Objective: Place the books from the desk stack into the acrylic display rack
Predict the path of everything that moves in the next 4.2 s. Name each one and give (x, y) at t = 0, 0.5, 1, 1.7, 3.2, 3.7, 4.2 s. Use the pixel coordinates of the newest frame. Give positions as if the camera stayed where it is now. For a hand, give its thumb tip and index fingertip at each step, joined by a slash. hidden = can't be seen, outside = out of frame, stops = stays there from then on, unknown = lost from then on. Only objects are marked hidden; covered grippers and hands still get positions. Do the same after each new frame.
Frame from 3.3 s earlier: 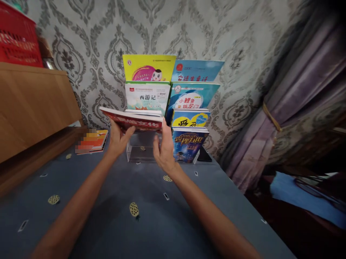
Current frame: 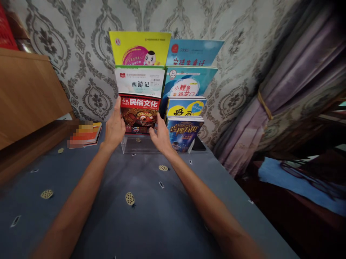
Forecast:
left hand: (126, 116)/(120, 97) (122, 115)/(117, 99) (123, 117)/(118, 96) (119, 117)/(117, 98) (121, 118)/(115, 96) (119, 119)/(114, 97) (118, 119)/(112, 98)
right hand: (150, 128)/(157, 108) (149, 130)/(154, 111) (150, 130)/(151, 115) stops

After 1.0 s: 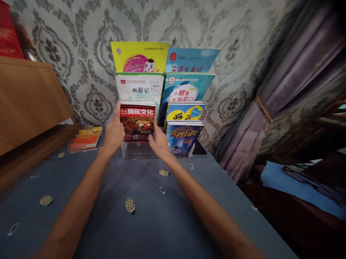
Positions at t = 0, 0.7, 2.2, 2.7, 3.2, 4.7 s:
left hand: (123, 122)/(119, 102) (120, 122)/(117, 103) (121, 122)/(116, 102) (119, 124)/(115, 102) (119, 124)/(113, 103) (99, 145)/(94, 142)

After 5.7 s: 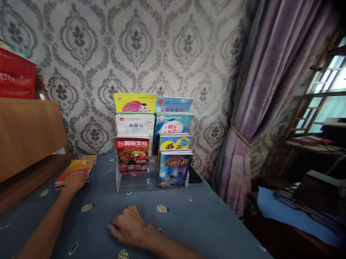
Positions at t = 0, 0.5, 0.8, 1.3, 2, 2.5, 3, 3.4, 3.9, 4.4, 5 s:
orange and yellow book: (76, 170) (76, 175) (76, 178) (78, 182) (80, 187) (82, 202) (84, 233) (107, 233) (117, 224) stops
left hand: (87, 174)/(83, 178) (88, 178)/(78, 184) (80, 177)/(75, 175) (78, 188)/(75, 184) (83, 185)/(73, 184) (80, 202)/(79, 192) (81, 229)/(86, 209) (105, 225)/(110, 208) (143, 237)/(139, 213) (141, 225)/(138, 215) (140, 221)/(137, 219)
right hand: (109, 229)/(117, 233) (109, 227)/(116, 231) (109, 227)/(116, 232) (110, 227)/(116, 231) (129, 234)/(134, 239) (127, 233)/(133, 239) (130, 221)/(129, 220) (142, 206)/(136, 204) (152, 206)/(145, 206) (153, 206)/(145, 205) (154, 205)/(144, 209)

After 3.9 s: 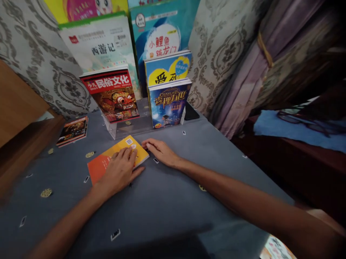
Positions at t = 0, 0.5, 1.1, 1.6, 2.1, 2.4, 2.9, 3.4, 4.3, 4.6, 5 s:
orange and yellow book: (118, 161) (118, 161) (119, 160) (119, 161) (117, 162) (119, 165) (121, 169) (121, 164) stops
left hand: (141, 165)/(136, 152) (138, 159)/(136, 153) (136, 156)/(135, 156) (139, 159)/(137, 154) (137, 160)/(135, 156) (115, 154)/(114, 150) (113, 156)/(108, 158) (114, 154)/(112, 155) (138, 192)/(138, 169) (137, 189)/(139, 169) (136, 188)/(138, 169)
right hand: (146, 144)/(139, 145) (147, 144)/(139, 144) (146, 143)/(139, 148) (146, 144)/(143, 156) (142, 158)/(145, 162) (141, 162)/(144, 162) (139, 147)/(138, 148) (137, 144)/(135, 144) (135, 160)/(130, 159) (133, 166)/(129, 163) (132, 170)/(129, 165)

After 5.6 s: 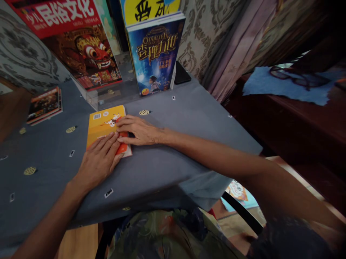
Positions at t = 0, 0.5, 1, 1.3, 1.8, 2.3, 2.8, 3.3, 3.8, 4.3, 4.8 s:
left hand: (122, 154)/(124, 138) (123, 155)/(124, 138) (126, 158)/(123, 138) (114, 150)/(118, 136) (94, 122)/(96, 118) (93, 123)/(98, 119) (92, 123)/(97, 118) (92, 123)/(97, 117) (94, 123)/(98, 118) (113, 117)/(119, 104) (113, 119)/(122, 106)
right hand: (117, 140)/(115, 134) (120, 148)/(114, 133) (124, 156)/(113, 132) (124, 158)/(113, 132) (125, 160)/(114, 132) (88, 134)/(87, 120) (86, 132)/(89, 118) (108, 126)/(107, 115) (116, 122)/(115, 114) (116, 122)/(114, 112) (117, 122)/(113, 110)

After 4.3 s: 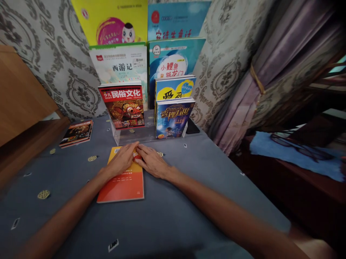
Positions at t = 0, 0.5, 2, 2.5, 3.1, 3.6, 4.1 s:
left hand: (132, 153)/(140, 144) (131, 155)/(141, 145) (110, 157)/(118, 150) (110, 158)/(118, 150) (111, 158)/(119, 150) (111, 157)/(119, 150) (106, 163)/(115, 157)
right hand: (134, 160)/(134, 149) (135, 159)/(134, 148) (134, 161)/(134, 149) (138, 171)/(134, 159) (143, 207)/(133, 192) (146, 213)/(136, 204) (146, 211)/(134, 203)

